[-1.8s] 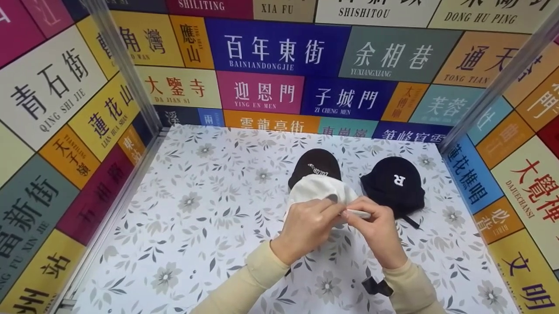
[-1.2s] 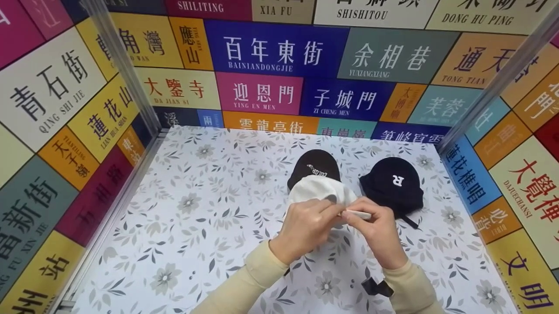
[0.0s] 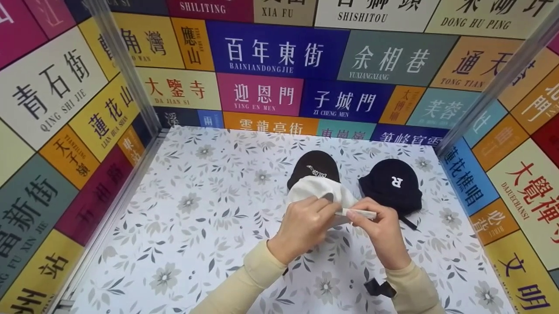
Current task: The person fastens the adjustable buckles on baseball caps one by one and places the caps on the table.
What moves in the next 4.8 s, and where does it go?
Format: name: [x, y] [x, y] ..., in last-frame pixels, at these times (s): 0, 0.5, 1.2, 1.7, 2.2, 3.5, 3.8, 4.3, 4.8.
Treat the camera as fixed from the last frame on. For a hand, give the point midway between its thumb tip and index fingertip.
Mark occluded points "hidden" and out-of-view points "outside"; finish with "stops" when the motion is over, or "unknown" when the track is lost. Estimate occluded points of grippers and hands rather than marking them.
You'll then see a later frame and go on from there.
right hand: [353, 209] [353, 205] [346, 210] [350, 210] [351, 210] [342, 210] stops

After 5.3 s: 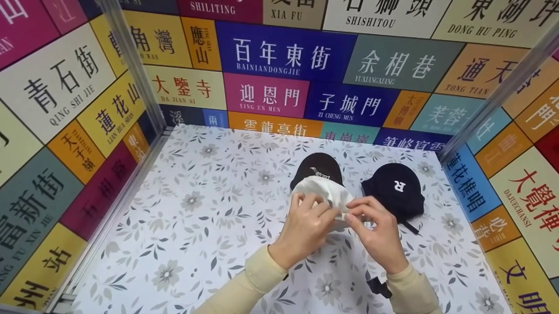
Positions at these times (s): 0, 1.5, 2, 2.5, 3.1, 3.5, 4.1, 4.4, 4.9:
right hand: [351, 213] [346, 216] [344, 215] [345, 216] [347, 217] [344, 218] [341, 220] [340, 223] [337, 222]

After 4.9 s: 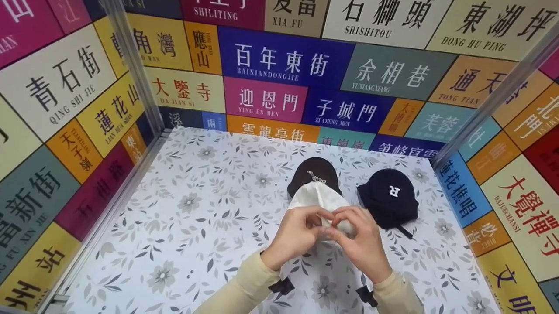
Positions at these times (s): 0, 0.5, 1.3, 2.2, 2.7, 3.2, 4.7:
white baseball cap: [321, 211] [316, 214] [315, 220] [309, 229] [309, 214] [284, 172] [270, 178]
left hand: [336, 221] [332, 217] [321, 180] [321, 208] [319, 186] [295, 151] [274, 193]
right hand: [334, 224] [331, 222] [329, 231] [325, 240] [337, 231] [350, 225] [345, 228]

